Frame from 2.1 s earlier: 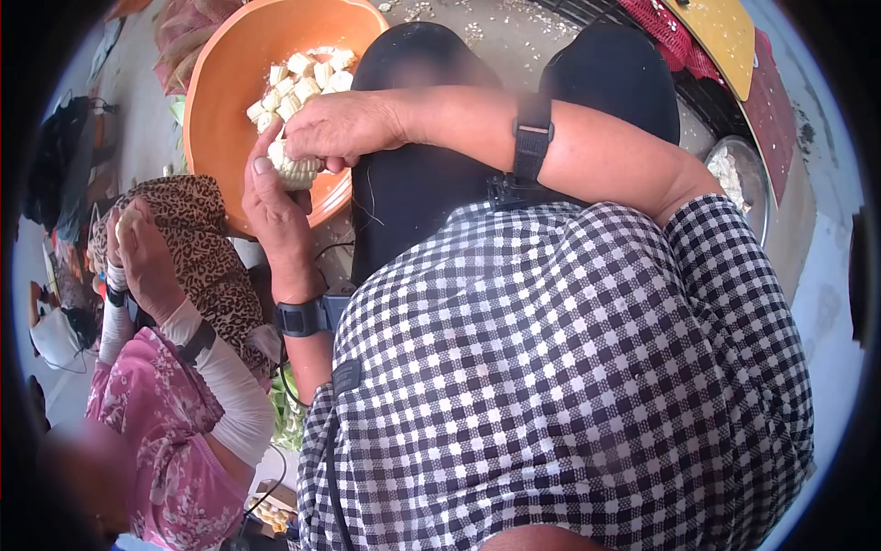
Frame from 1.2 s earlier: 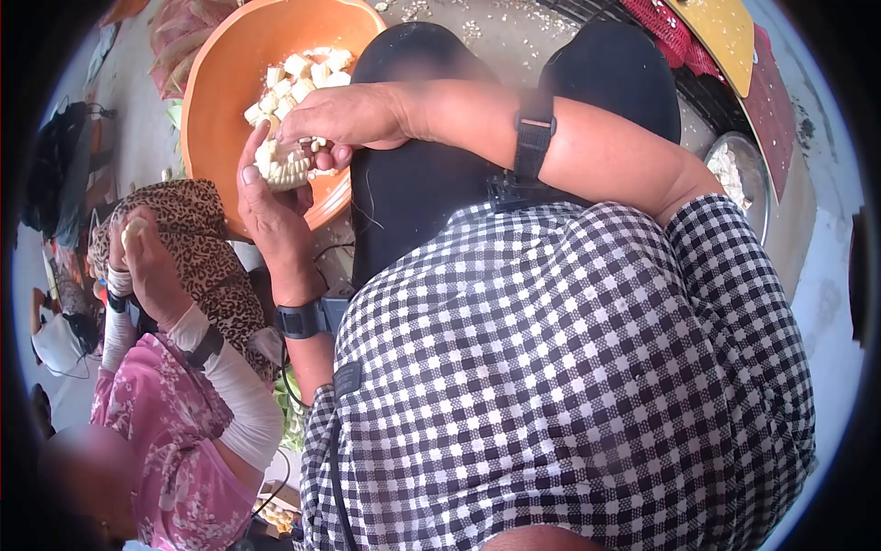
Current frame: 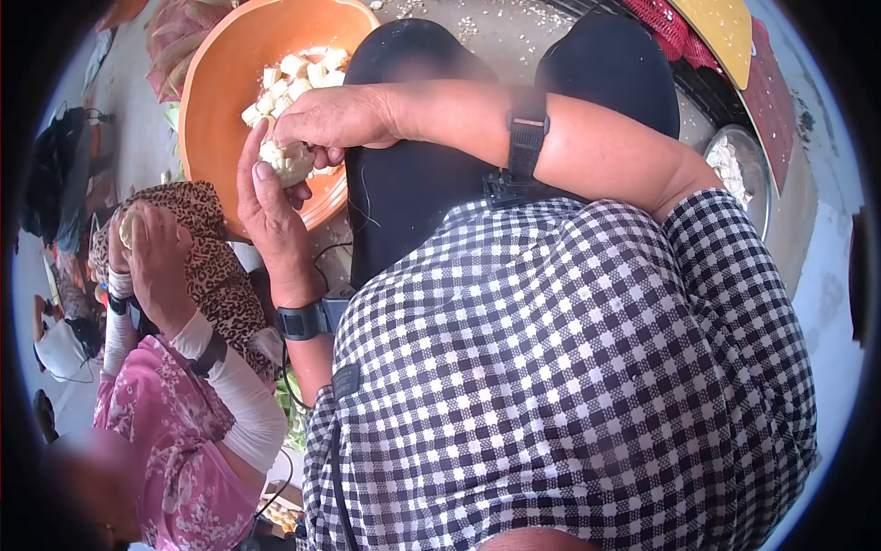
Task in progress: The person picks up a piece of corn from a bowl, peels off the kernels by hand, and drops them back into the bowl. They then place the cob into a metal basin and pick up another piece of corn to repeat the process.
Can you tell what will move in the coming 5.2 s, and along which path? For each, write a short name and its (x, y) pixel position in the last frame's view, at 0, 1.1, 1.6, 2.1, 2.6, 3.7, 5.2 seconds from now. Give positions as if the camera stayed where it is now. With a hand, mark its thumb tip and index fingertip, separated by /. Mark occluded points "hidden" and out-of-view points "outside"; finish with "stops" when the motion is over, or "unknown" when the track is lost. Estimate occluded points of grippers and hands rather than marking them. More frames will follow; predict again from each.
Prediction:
left hand: (258, 158)/(266, 126) (264, 166)/(264, 134) (266, 169)/(262, 136) (286, 168)/(264, 135) (292, 166)/(261, 136) (295, 174)/(270, 137) (270, 180)/(261, 145)
right hand: (275, 141)/(290, 164) (278, 150)/(284, 165) (286, 143)/(274, 159) (274, 148)/(283, 161) (294, 155)/(287, 166) (285, 152)/(292, 167) (285, 175)/(299, 181)

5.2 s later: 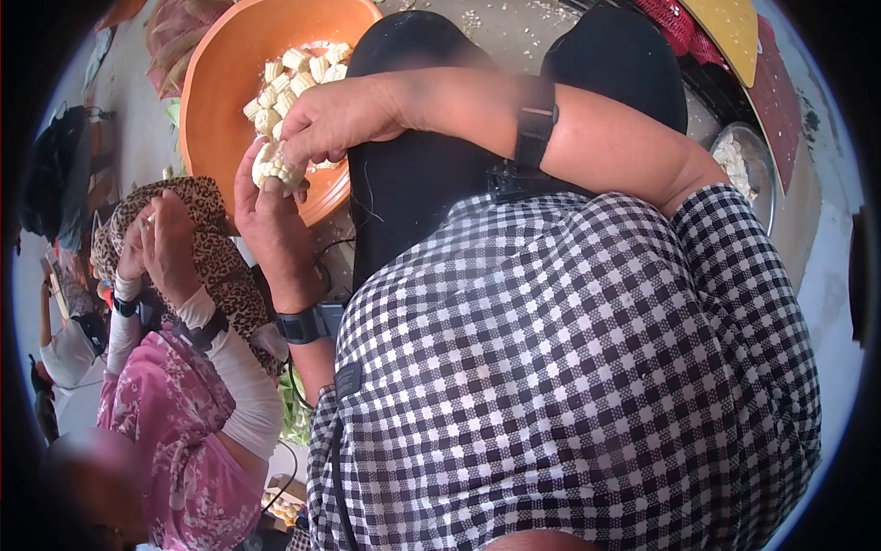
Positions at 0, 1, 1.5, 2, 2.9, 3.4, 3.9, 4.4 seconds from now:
left hand: (272, 176)/(263, 141) (282, 173)/(277, 143) (283, 178)/(280, 142) (262, 176)/(268, 141) (270, 171)/(270, 156) (270, 171)/(272, 157) (264, 168)/(266, 154) (267, 165)/(267, 151)
right hand: (288, 172)/(302, 176) (296, 171)/(316, 172) (302, 157)/(311, 172) (291, 174)/(300, 172) (289, 164)/(288, 157) (287, 176)/(296, 164) (273, 152)/(293, 170) (278, 175)/(295, 166)

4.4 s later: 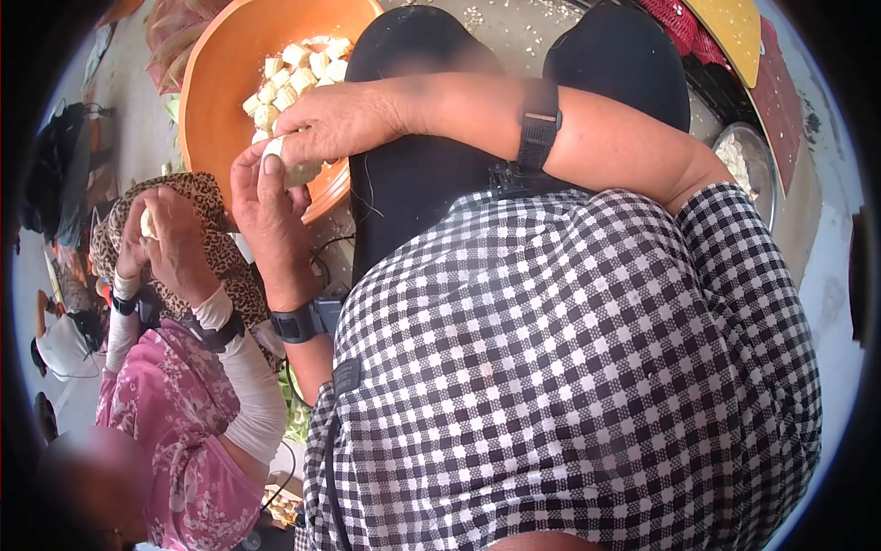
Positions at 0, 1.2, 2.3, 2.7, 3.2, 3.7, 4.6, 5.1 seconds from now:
short piece of white corn on the cob: (290, 163) (275, 162) (291, 158) (287, 155) (279, 159) (294, 184) (298, 183) (285, 173)
left hand: (271, 157)/(270, 143) (302, 167)/(263, 136) (297, 163)/(276, 132) (291, 158)/(272, 129) (243, 166)/(251, 135) (250, 168)/(299, 144) (306, 179)/(291, 160) (299, 171)/(279, 153)
right hand: (283, 167)/(299, 159) (265, 143)/(297, 150) (298, 150)/(298, 160) (291, 138)/(292, 159) (279, 156)/(290, 151) (287, 167)/(289, 158) (308, 169)/(311, 159) (297, 161)/(303, 146)

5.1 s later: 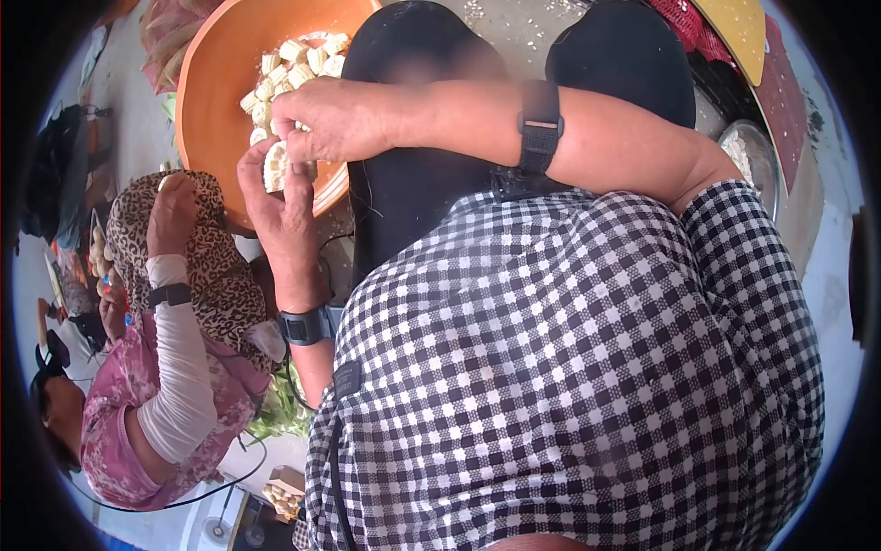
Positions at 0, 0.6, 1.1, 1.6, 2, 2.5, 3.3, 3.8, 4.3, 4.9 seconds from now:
short piece of white corn on the cob: (284, 165) (292, 169) (290, 167) (304, 166) (280, 166) (276, 173) (284, 177) (295, 177) (286, 154) (290, 160)
left hand: (297, 163)/(278, 146) (306, 161)/(284, 146) (302, 157)/(279, 142) (319, 157)/(291, 138) (275, 164)/(266, 140) (244, 171)/(261, 150) (242, 159)/(284, 142) (256, 159)/(295, 145) (250, 146)/(273, 125) (311, 178)/(260, 135)
right hand: (296, 152)/(302, 139) (303, 152)/(310, 143) (285, 140)/(289, 146) (303, 137)/(294, 137) (286, 141)/(281, 148) (290, 162)/(290, 157) (289, 159)/(292, 153) (289, 159)/(297, 153) (288, 122)/(285, 127) (280, 127)/(287, 137)

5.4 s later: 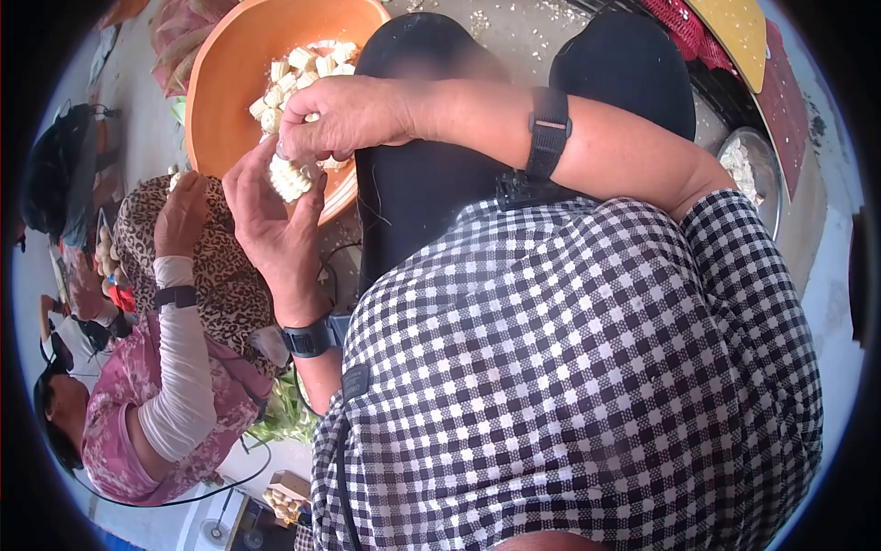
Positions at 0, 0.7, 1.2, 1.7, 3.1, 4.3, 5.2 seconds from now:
short piece of white corn on the cob: (293, 175) (304, 175) (303, 173) (306, 173) (186, 290) (215, 233) (219, 201)
left hand: (321, 177)/(275, 139) (328, 174)/(290, 138) (331, 175)/(283, 145) (329, 177)/(293, 136) (206, 309)/(185, 247) (226, 233)/(207, 209) (244, 205)/(201, 176)
right hand: (284, 153)/(292, 155) (311, 155)/(296, 157) (287, 144)/(304, 161) (302, 144)/(305, 158) unknown

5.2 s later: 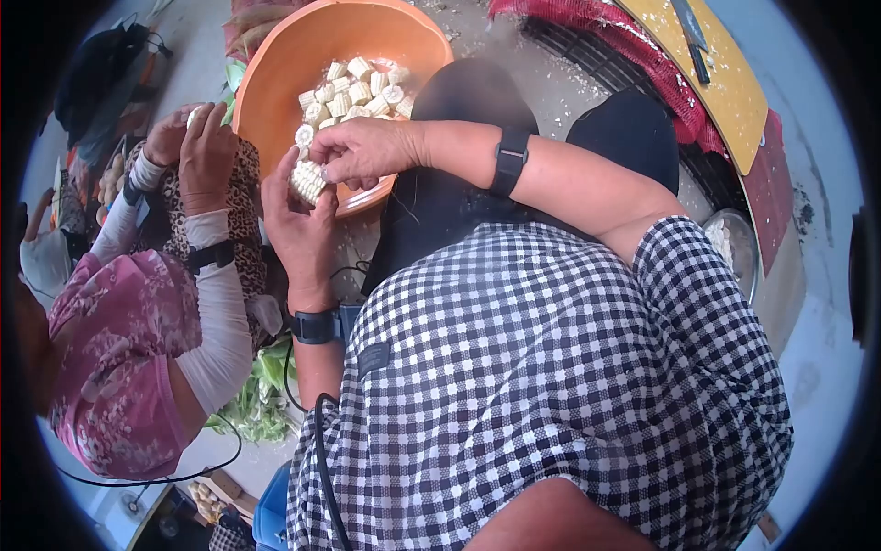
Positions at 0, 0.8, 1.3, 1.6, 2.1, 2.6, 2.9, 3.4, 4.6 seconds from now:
short piece of white corn on the cob: (310, 180) (322, 165) (328, 159) (330, 164) (331, 163) (334, 157) (330, 161) (331, 159) (340, 157)
left hand: (331, 191)/(298, 154) (344, 169)/(316, 142) (348, 166)/(322, 136) (352, 170)/(326, 141) (353, 166)/(327, 139) (357, 159)/(332, 137) (353, 164)/(327, 139) (357, 161)/(329, 137) (357, 168)/(335, 132)
right hand: (330, 178)/(321, 169) (335, 158)/(325, 162) (333, 151)/(329, 156) (335, 159)/(331, 162) (336, 153)/(333, 162) (341, 152)/(333, 157) (331, 152)/(326, 161) (336, 149)/(332, 158) (337, 143)/(343, 153)

